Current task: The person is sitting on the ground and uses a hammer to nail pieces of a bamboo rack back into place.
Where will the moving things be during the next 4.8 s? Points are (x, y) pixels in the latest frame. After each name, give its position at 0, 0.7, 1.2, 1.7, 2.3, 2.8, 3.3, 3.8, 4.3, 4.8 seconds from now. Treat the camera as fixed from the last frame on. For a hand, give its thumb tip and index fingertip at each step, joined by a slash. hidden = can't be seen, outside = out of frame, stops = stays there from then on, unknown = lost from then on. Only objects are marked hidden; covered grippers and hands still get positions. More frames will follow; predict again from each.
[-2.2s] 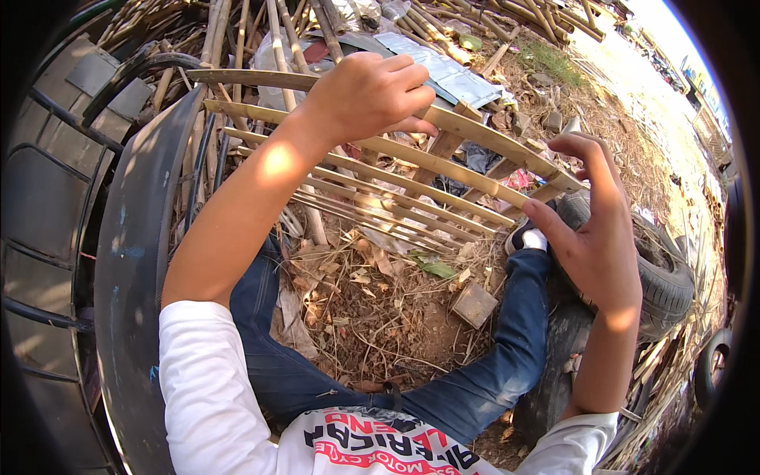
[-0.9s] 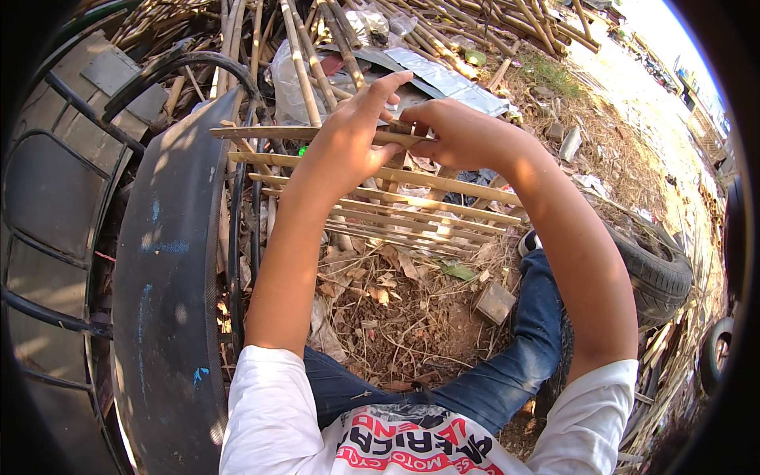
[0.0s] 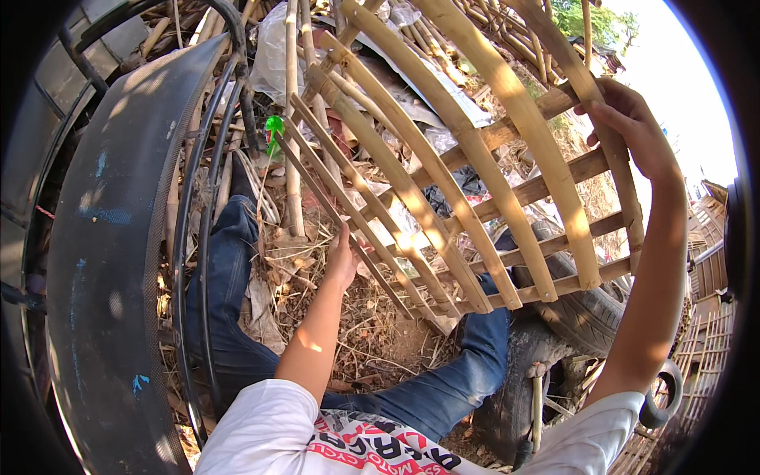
bamboo slat rack: (457, 190) (388, 235) (377, 262) (376, 264) (373, 267) (376, 268) (372, 270) (367, 267) (365, 269) (375, 268)
left hand: (340, 224)/(357, 224) (307, 131)/(291, 143) (306, 165)/(292, 185) (310, 181)/(297, 189) (295, 216)/(278, 199) (268, 237)/(254, 225) (275, 219)/(264, 216) (268, 220)/(257, 234) (262, 231)/(251, 233) (300, 257)/(285, 240)
right hand: (587, 108)/(577, 90) (453, 304)/(451, 301) (432, 320)/(425, 320) (435, 319)/(430, 327) (440, 316)/(433, 331) (441, 319)/(439, 331) (436, 318)/(444, 322) (436, 317)/(442, 320) (431, 315)/(439, 318) (439, 317)/(439, 317)

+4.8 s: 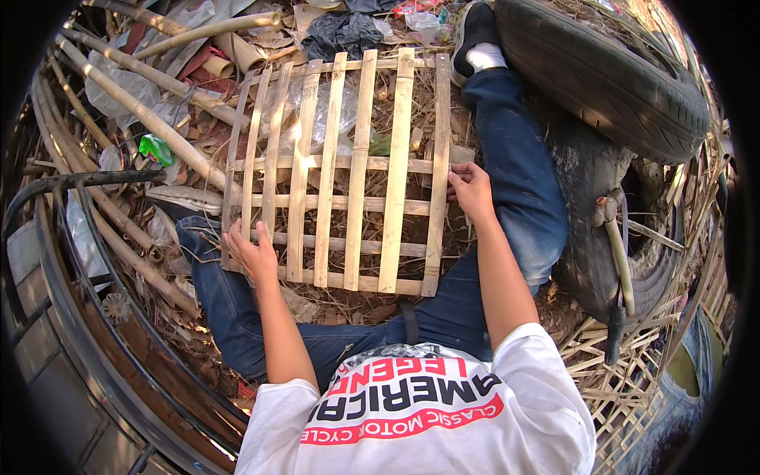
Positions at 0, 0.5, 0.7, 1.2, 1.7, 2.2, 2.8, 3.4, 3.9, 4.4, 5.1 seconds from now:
bamboo slat rack: (332, 172) (329, 170) (333, 161) (332, 162) (331, 164) (335, 166) (335, 174) (333, 179) (354, 168) (351, 167) (347, 165)
left hand: (259, 224)/(237, 221) (442, 280)/(438, 235) (434, 274)/(437, 234) (432, 274)/(434, 232) (438, 273)/(442, 228) (423, 231)/(417, 187) (416, 197)/(407, 150) (406, 198)/(399, 148) (399, 190)/(394, 142) unknown
right hand: (448, 172)/(449, 170) (438, 175)/(447, 171) (441, 175)/(451, 171) (441, 179)/(448, 165) (436, 175)/(441, 157) (436, 177)/(440, 157) (438, 163)/(440, 161) (519, 211)/(530, 188) (529, 301)/(534, 295) (517, 287)/(523, 279) (527, 292)/(531, 280)

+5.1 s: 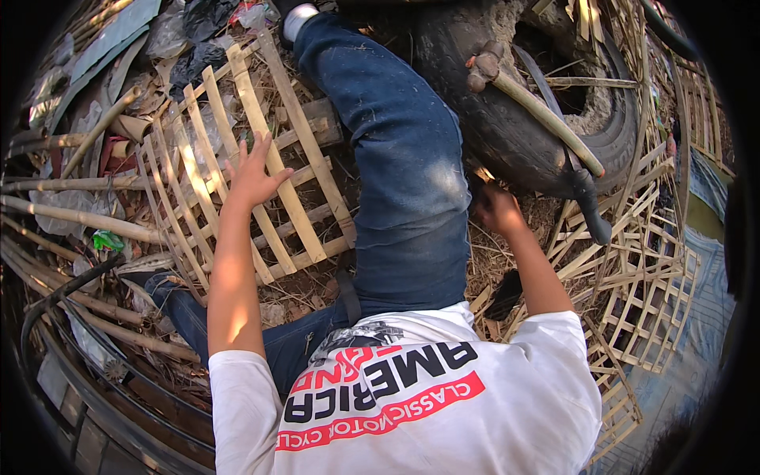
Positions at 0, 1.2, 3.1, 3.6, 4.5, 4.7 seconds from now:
bamboo slat rack: (237, 172) (233, 178) (246, 202) (236, 210) (232, 190) (226, 187)
left hand: (290, 173)/(268, 133) (309, 162)/(286, 132) (258, 278)/(268, 277) (230, 280)/(233, 282) (234, 298)/(242, 299) (221, 297)/(224, 309)
right hand: (482, 205)/(480, 191) (323, 123)/(323, 116) (324, 110)/(324, 102) (322, 107)/(321, 99) (320, 120)/(319, 115) (319, 118)/(317, 112)

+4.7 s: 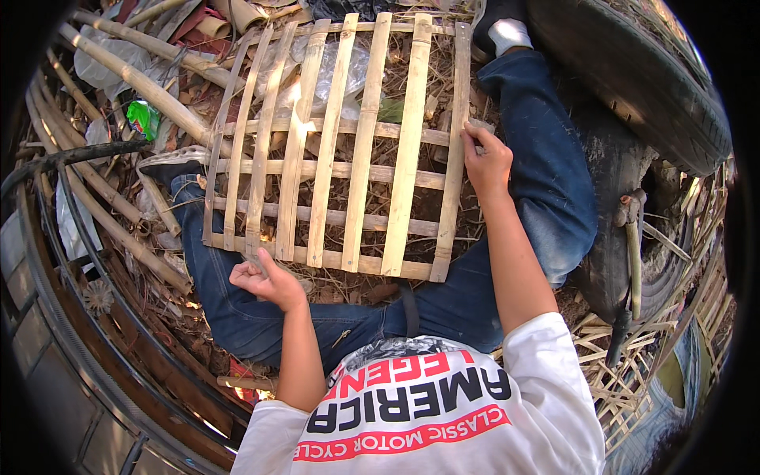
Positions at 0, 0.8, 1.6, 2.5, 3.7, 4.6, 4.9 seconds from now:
small metal nail: hidden (465, 139) (461, 179) (465, 175) (467, 135) stops
left hand: (258, 251)/(254, 264) (434, 157)/(432, 128) (433, 157)/(426, 142) (430, 156)/(430, 137) (433, 154)/(430, 135) (439, 159)/(436, 127) (462, 159)/(461, 135)
right hand: (465, 133)/(467, 127) (468, 144)/(470, 136) (461, 182)/(462, 181) (465, 174)/(465, 176) (468, 141)/(470, 134) stops

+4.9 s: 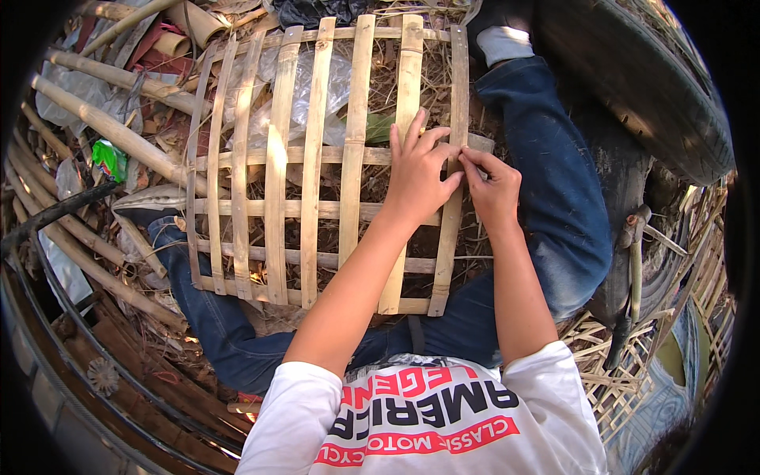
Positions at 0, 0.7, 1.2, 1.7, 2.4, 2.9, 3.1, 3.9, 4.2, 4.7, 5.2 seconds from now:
wooden-handled hammer: (636, 259) (636, 259) (635, 256) (643, 269) (502, 204) (498, 202) (498, 203) (500, 201) (501, 199) (504, 200) (507, 192)
left hand: (458, 178)/(457, 151) (455, 163)/(447, 163) (454, 160)/(438, 165) (457, 161)/(442, 165) (461, 162)/(442, 167) (460, 162)/(444, 167) (461, 161)/(445, 165) (463, 159)/(446, 161) (461, 161)/(448, 164) (468, 183)/(453, 150) (467, 180)/(452, 147)
right hand: (464, 159)/(464, 150) (463, 164)/(461, 153) (635, 267)/(656, 249) (634, 279)/(624, 289) (491, 216)/(498, 223) (490, 216)/(499, 224) (489, 213)/(499, 221) (493, 211)/(502, 220) stops

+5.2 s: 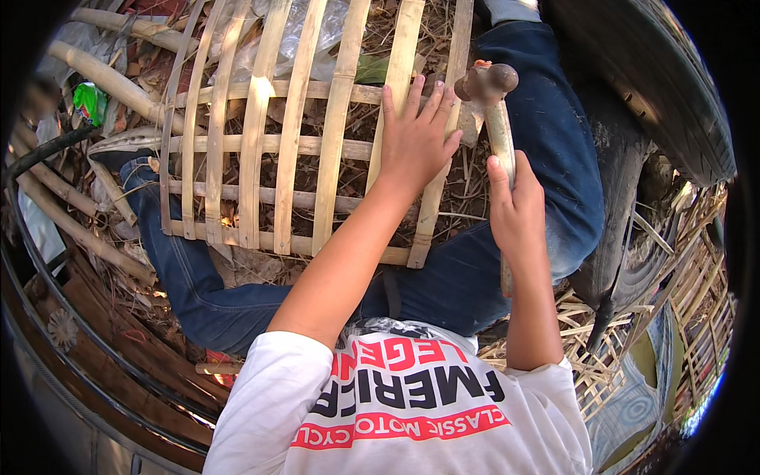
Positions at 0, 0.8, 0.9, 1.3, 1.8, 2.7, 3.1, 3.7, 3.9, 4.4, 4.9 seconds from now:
wooden-handled hammer: (502, 145) (495, 141) (512, 139) (535, 163) (584, 235) (572, 227) (571, 224) (569, 223) (566, 223) (564, 223) (564, 216)
small metal nail: hidden hidden hidden hidden hidden hidden (444, 94) (471, 151) (479, 171) (441, 99) (444, 101)
left hand: (460, 132)/(447, 98) (461, 126)/(450, 88) (461, 129)/(450, 92) (460, 130)/(454, 87) (451, 186)/(451, 177) (469, 173)/(468, 172) (446, 102)/(437, 95) (491, 217)/(484, 211) (479, 175)/(473, 175) (443, 105)/(434, 100) (443, 107)/(437, 106)
right hand: (491, 157)/(497, 170) (486, 149)/(498, 163) (491, 152)/(501, 169) (531, 173)/(528, 193) (577, 236)/(566, 248) (565, 234)/(554, 243) (563, 232)/(553, 243) (560, 229)/(552, 242) (559, 229)/(550, 230) (558, 229)/(548, 230) (546, 224)/(543, 229)

